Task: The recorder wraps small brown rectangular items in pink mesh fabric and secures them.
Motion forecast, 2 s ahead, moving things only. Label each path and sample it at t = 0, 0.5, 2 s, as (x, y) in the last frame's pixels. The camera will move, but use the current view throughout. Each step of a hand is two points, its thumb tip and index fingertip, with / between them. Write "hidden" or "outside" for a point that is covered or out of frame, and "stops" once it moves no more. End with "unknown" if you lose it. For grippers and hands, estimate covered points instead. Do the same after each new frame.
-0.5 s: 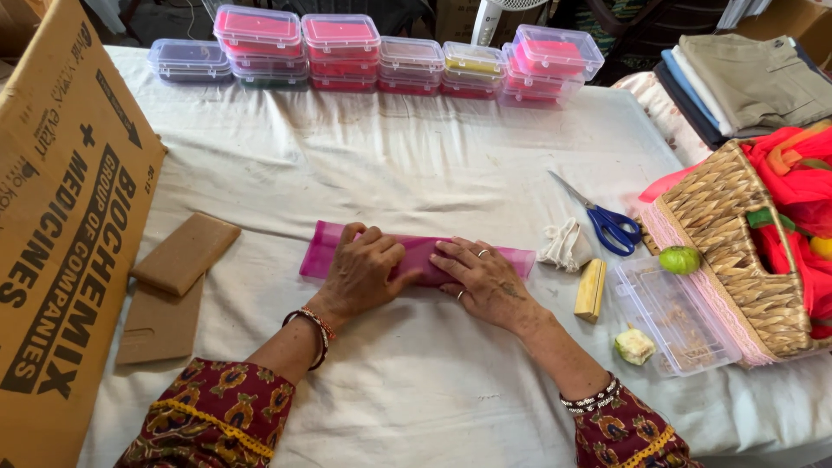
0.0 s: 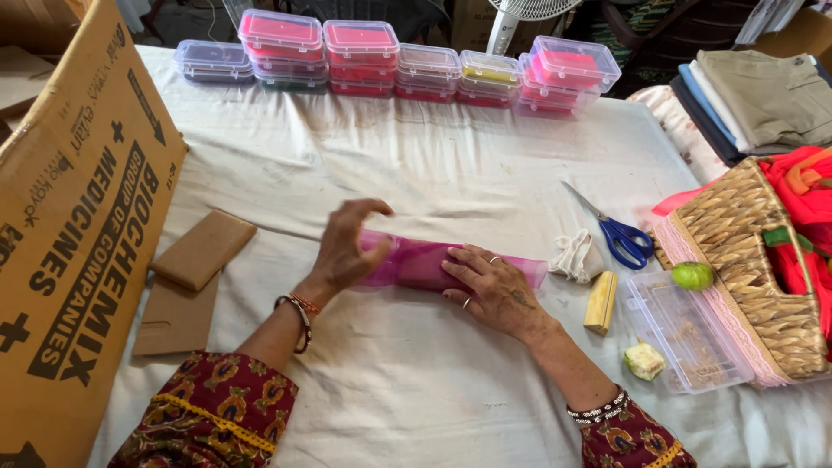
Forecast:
left hand: (377, 232)/(379, 208) (371, 246)/(377, 246) (430, 279)/(418, 267)

